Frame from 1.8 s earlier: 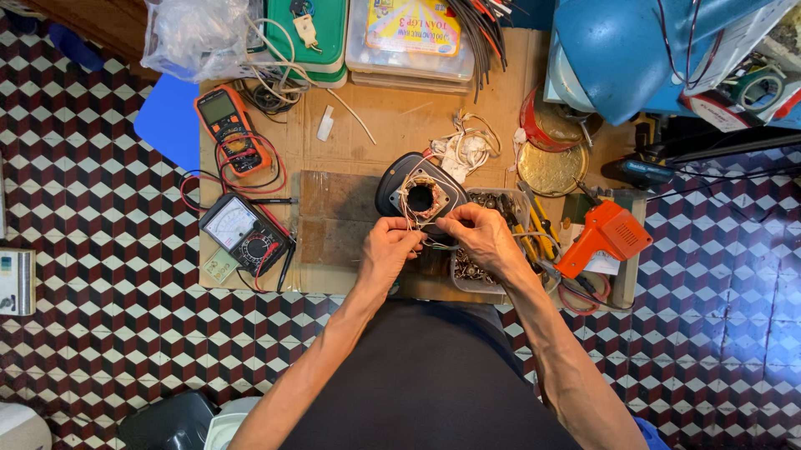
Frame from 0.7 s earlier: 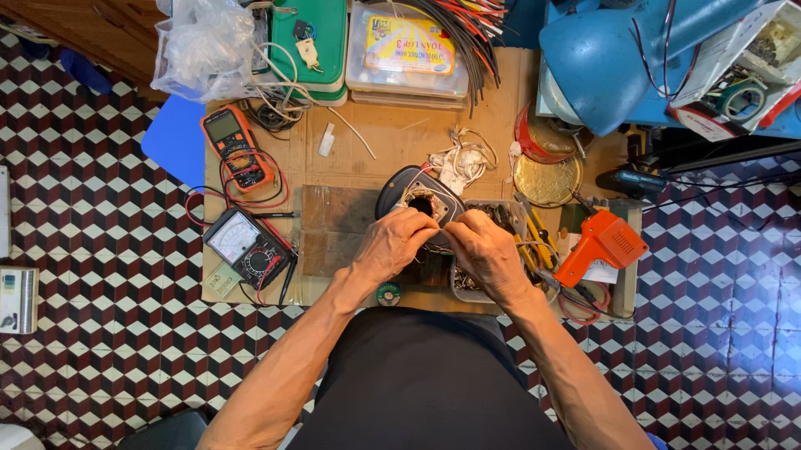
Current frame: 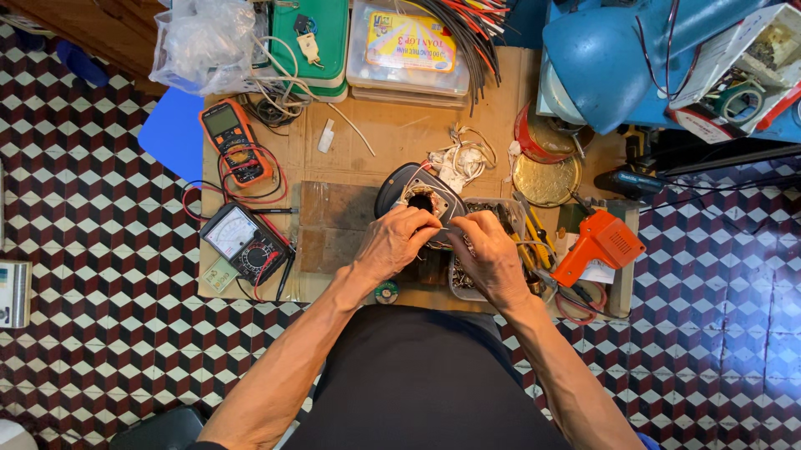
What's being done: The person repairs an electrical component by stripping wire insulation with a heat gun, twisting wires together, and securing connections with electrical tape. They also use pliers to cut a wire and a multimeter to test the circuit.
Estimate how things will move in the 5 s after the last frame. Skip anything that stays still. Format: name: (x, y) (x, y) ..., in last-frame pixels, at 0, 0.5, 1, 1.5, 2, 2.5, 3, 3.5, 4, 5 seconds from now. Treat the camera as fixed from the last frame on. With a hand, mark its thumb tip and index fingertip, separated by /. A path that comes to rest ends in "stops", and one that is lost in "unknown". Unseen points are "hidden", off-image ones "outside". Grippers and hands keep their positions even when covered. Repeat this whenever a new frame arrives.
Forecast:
yellow-handled cutting pliers: hidden hidden hidden hidden (530, 262) (530, 262) (530, 262) (530, 262) (525, 257) (492, 259)
white and yellow motor lead wires: (441, 244) (441, 245) (445, 248) (448, 250) (481, 248) (488, 249) (494, 243) (502, 247) (485, 248) (471, 243)
right hand: (451, 238)/(455, 221) (449, 237)/(452, 232) (473, 229)/(466, 220) (467, 227)/(464, 227) (511, 275)/(503, 274) (487, 263)/(480, 262) (454, 230)/(446, 238) (448, 225)/(438, 236) (517, 261)/(525, 254) (478, 267)/(464, 268)

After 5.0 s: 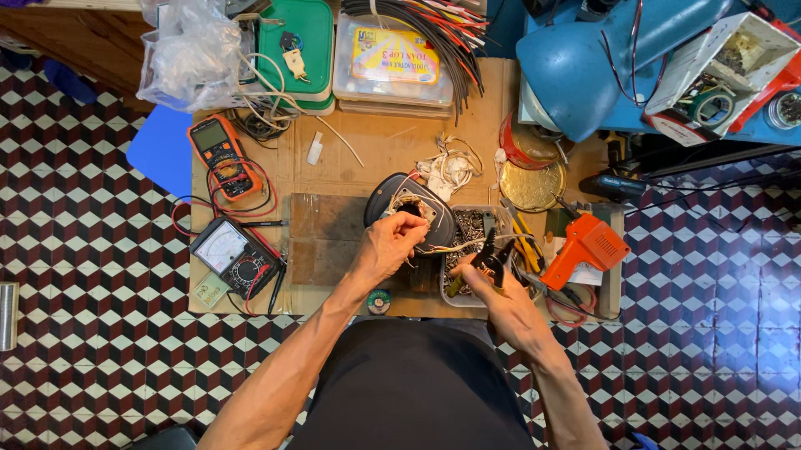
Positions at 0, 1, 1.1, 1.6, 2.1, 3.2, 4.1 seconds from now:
yellow-handled cutting pliers: (483, 260) (450, 247) (450, 247) (449, 244) (449, 243) (567, 240) (497, 322)
white and yellow motor lead wires: (463, 245) (471, 234) (471, 234) (471, 233) (474, 234) (476, 244) (490, 244)
right hand: (470, 268)/(457, 270) (445, 256)/(460, 243) (446, 257)/(460, 244) (444, 260)/(461, 245) (451, 264)/(461, 249) (546, 225)/(549, 239) (438, 245)/(445, 226)

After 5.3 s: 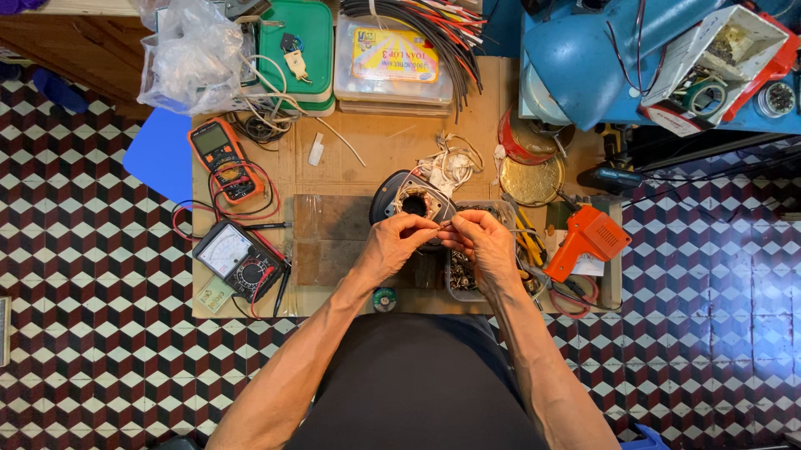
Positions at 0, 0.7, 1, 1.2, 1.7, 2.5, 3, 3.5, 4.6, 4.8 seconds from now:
right hand: (460, 217)/(457, 217) (455, 221)/(454, 219) (449, 225)/(448, 225) (439, 229)/(442, 230) (449, 236)/(444, 220) (457, 225)/(459, 225) (452, 232)/(452, 230) (446, 235)/(447, 233) stops

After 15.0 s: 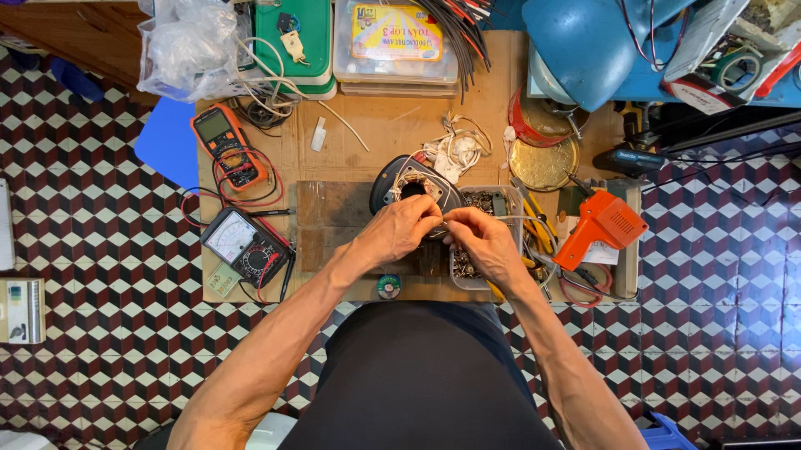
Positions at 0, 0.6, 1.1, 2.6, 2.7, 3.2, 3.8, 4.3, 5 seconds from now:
right hand: (453, 226)/(445, 220) (452, 222)/(448, 227) (454, 219)/(447, 227) (450, 225)/(446, 230) (449, 220)/(448, 233) (448, 223)/(448, 230) (449, 230)/(451, 223) (449, 231)/(453, 226) (474, 244)/(481, 228)

